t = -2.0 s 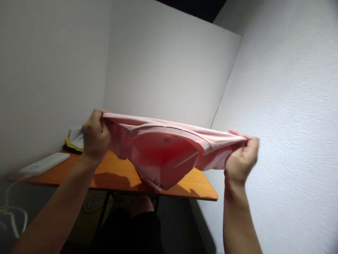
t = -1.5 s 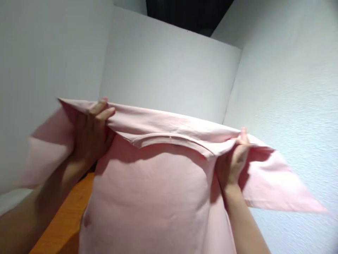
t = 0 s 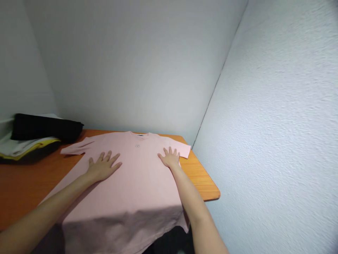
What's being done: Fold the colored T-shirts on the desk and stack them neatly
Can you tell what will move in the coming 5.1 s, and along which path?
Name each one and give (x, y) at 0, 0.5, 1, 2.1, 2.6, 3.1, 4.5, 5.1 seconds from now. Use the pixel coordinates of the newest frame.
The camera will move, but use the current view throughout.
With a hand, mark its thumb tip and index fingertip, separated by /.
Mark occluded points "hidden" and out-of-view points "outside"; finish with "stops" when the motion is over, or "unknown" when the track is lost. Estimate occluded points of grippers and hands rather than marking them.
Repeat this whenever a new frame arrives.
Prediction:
pink T-shirt: (129, 185) (129, 185) (129, 185) hidden hidden (97, 182) (87, 185) (87, 185)
right hand: (159, 154)/(165, 149) (156, 163)/(166, 154) (165, 168)/(173, 160) unknown

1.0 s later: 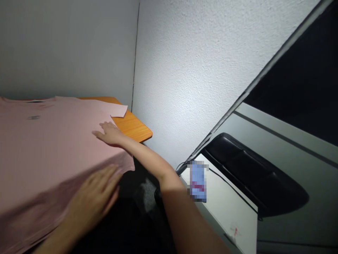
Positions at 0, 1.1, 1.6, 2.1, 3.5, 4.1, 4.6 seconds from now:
pink T-shirt: (45, 152) hidden hidden outside outside outside outside

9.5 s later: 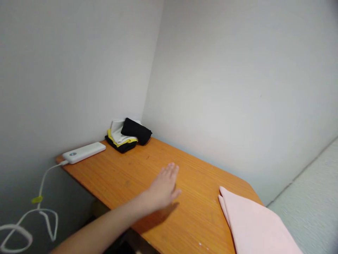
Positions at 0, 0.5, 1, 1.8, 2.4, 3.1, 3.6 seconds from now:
black T-shirt with heart print: (137, 131) (139, 131) (161, 182) (159, 219) (164, 233) (164, 206) (164, 210)
left hand: (179, 193)/(177, 170) (136, 132)/(138, 132) (150, 186)/(155, 188) (155, 244)/(161, 217) (126, 129)/(130, 125) outside outside

